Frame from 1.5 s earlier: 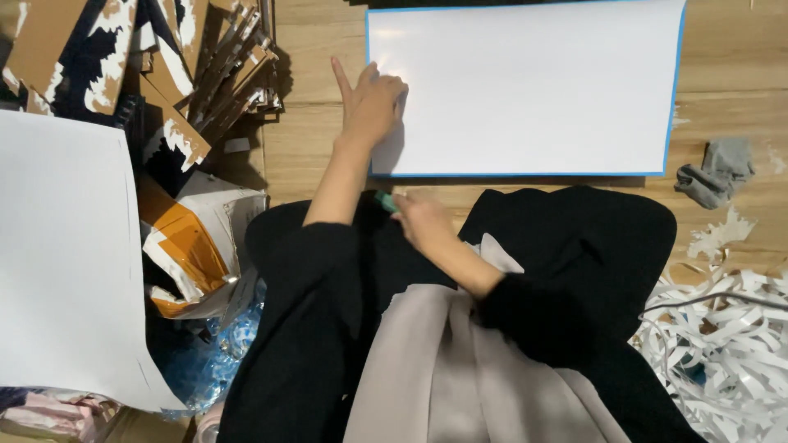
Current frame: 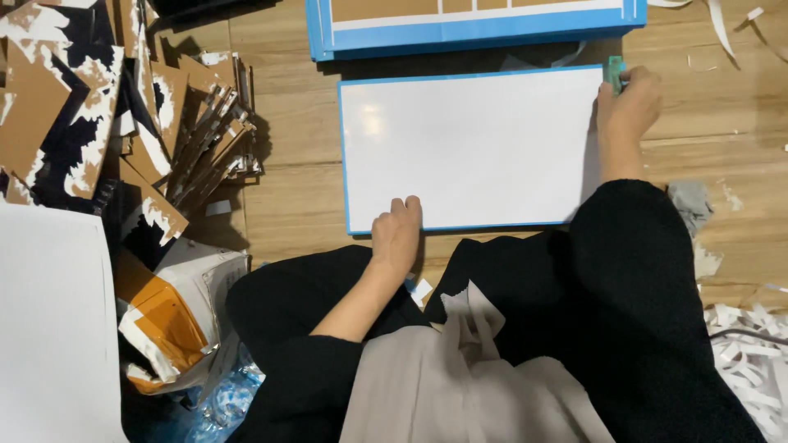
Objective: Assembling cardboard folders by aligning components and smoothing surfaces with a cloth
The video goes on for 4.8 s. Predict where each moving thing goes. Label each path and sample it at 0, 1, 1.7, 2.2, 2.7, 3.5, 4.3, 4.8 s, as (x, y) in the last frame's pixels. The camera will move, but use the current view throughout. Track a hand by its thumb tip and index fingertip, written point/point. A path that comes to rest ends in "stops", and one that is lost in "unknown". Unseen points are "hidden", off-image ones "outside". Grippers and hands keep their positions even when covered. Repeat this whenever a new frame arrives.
small green tool: (617, 74) (637, 82) (608, 69) (621, 234) (650, 283) stops
grey cloth: (689, 204) (689, 204) (689, 204) (689, 204) (663, 197) (449, 113) (477, 90) (480, 230)
left hand: (400, 217)/(408, 215) (486, 199)/(483, 135) (496, 192)/(510, 142) (508, 207)/(506, 143) (439, 191)/(424, 151) (430, 181)/(416, 148) stops
right hand: (609, 86)/(620, 80) (634, 98)/(647, 80) (613, 77)/(617, 60) (628, 240)/(625, 224) (689, 202)/(693, 190) (450, 123)/(448, 121) (487, 89)/(486, 82) (490, 231)/(487, 230)

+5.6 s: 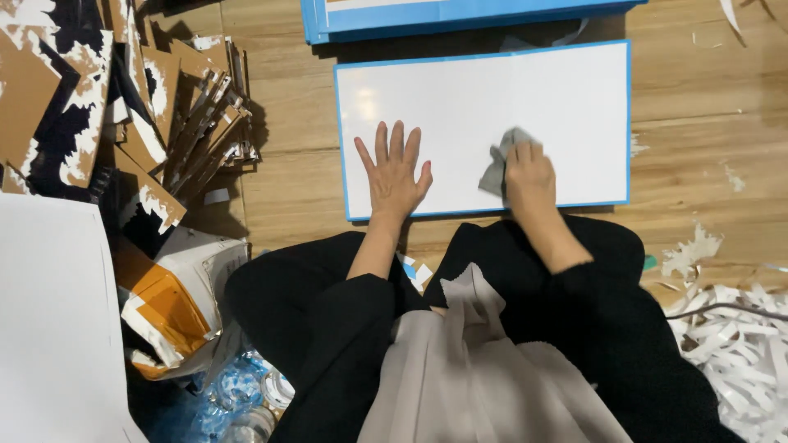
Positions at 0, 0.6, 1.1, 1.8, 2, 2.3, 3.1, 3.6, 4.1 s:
grey cloth: (505, 160) (680, 159) (661, 105) (703, 150) (693, 141) (664, 153) (691, 158) stops
blue-edged brown cardboard folder cover: outside outside outside (467, 132) (466, 138) (465, 143) (473, 139) stops
left hand: (429, 164)/(417, 132) (365, 85)/(338, 59) outside (337, 181)/(338, 197) (338, 181)/(337, 197) (340, 185)/(338, 202) (355, 196)/(334, 169) (352, 189)/(334, 162) (352, 187)/(337, 161)
right hand: (513, 157)/(513, 156) (657, 192)/(694, 166) (711, 86)/(711, 98) (729, 158)/(772, 177) (652, 144)/(680, 136) (677, 170)/(716, 178) (587, 167)/(628, 158) (591, 161)/(623, 161) (597, 160)/(630, 160)

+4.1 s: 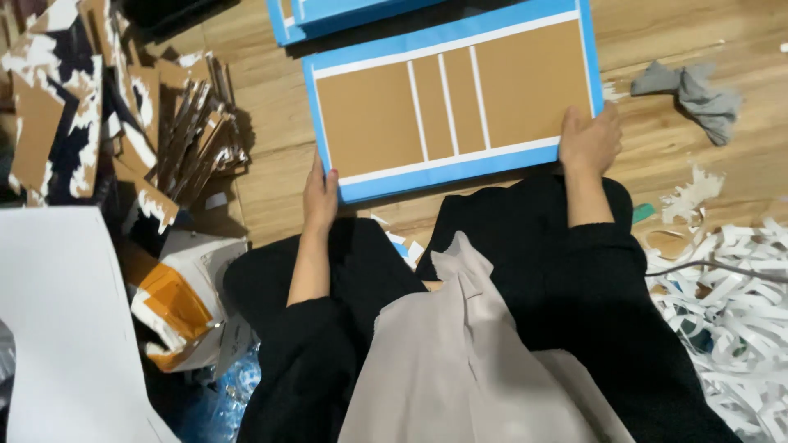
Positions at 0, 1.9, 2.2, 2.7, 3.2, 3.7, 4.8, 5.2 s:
blue-edged brown cardboard folder cover: (448, 103) (455, 70) (446, 76) (436, 82) (435, 82) (437, 81) (458, 66) (439, 132)
left hand: (334, 168)/(317, 145) (298, 155)/(297, 164) (275, 169)/(276, 176) (265, 185)/(267, 190) (260, 186)/(263, 190) (265, 183)/(268, 187) (308, 150)/(305, 155) (329, 177)/(330, 185)
right hand: (575, 109)/(609, 103) (430, 110)/(428, 83) (430, 107)/(428, 79) (427, 109)/(425, 82) (428, 109)/(425, 81) (428, 109)/(426, 80) (432, 116)/(427, 84) (476, 99)/(496, 58)

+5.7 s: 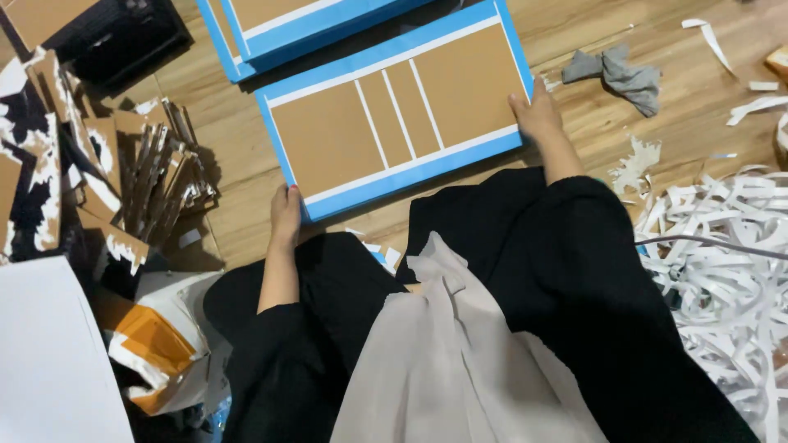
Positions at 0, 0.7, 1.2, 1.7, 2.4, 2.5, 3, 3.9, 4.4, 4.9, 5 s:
left hand: (292, 185)/(289, 183) (320, 189)/(277, 162) (339, 214)/(275, 162) (336, 214)/(273, 165) (337, 214)/(277, 168) (337, 214)/(278, 168) (339, 215)/(281, 169) (284, 146)/(260, 104) (290, 150)/(267, 123) (398, 181)/(375, 139) (399, 178)/(376, 136)
right hand: (511, 93)/(538, 78) (504, 99)/(544, 79) (505, 95)/(537, 81) (492, 109)/(537, 76) (492, 110)/(538, 76) (489, 111)/(537, 77) (488, 111)/(536, 77) (486, 108)/(531, 70) (488, 108)/(533, 74) (565, 77)/(593, 42) (579, 79)/(599, 44)

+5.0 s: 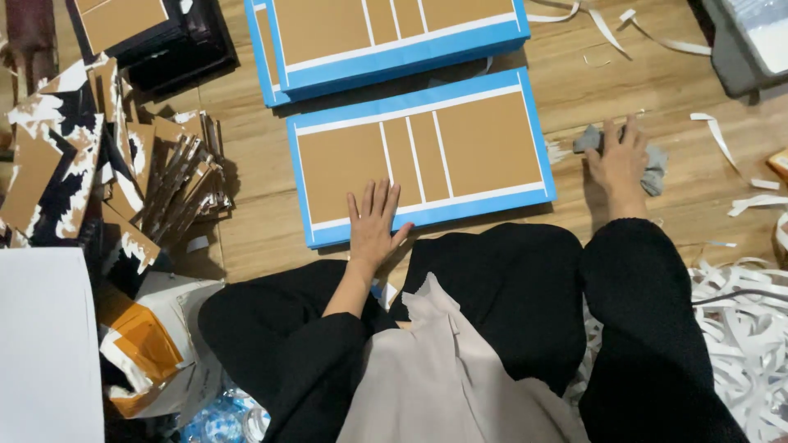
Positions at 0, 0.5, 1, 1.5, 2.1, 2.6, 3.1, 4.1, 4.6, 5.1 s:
grey cloth: (628, 155) (689, 211) (702, 228) stops
blue-edged brown cardboard folder cover: (416, 159) (416, 159) (411, 156) (395, 157) (386, 158) stops
colour photo sheet with white back: hidden hidden hidden hidden hidden hidden (633, 28) (609, 44) (608, 16) (552, 79)
left hand: (414, 223)/(398, 184) (423, 228)/(401, 184) (319, 206)/(301, 204) (288, 194)/(286, 212) (287, 205)/(281, 215) (287, 210)/(277, 216) (283, 204)/(276, 214) (294, 204)/(286, 215) (289, 201)/(282, 212) (325, 187)/(278, 168)
right hand: (587, 151)/(607, 124) (739, 215)/(744, 220) (538, 147)/(552, 160) (528, 144)/(537, 162) (558, 143)/(531, 155) (565, 156)/(558, 154) (614, 136)/(591, 122) (568, 88)/(566, 94) (586, 73)/(587, 75) unknown

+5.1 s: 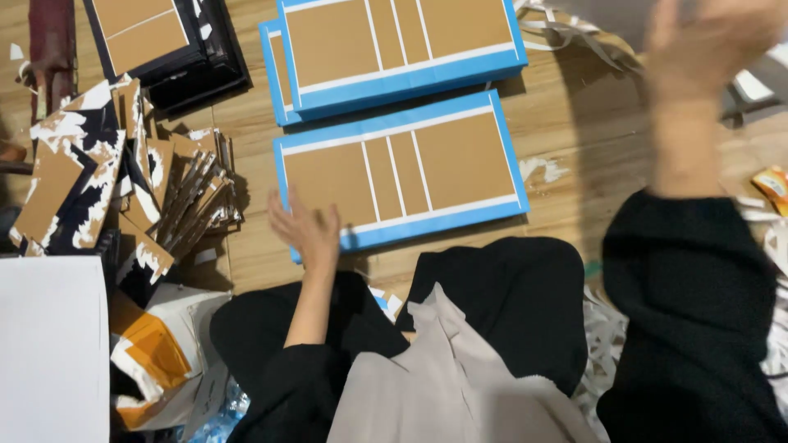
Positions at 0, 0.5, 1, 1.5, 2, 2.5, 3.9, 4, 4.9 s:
colour photo sheet with white back: (544, 105) (480, 177) (489, 176) (502, 164) (522, 201) (493, 211) (379, 182) (379, 181) (392, 199)
left hand: (333, 204)/(289, 185) (373, 243)/(377, 226) (427, 265)/(432, 265) (451, 242)/(445, 245) (436, 167)/(420, 176) (409, 151)/(391, 156) (184, 127)/(163, 141) (179, 129)/(160, 141) (242, 185)/(240, 190)

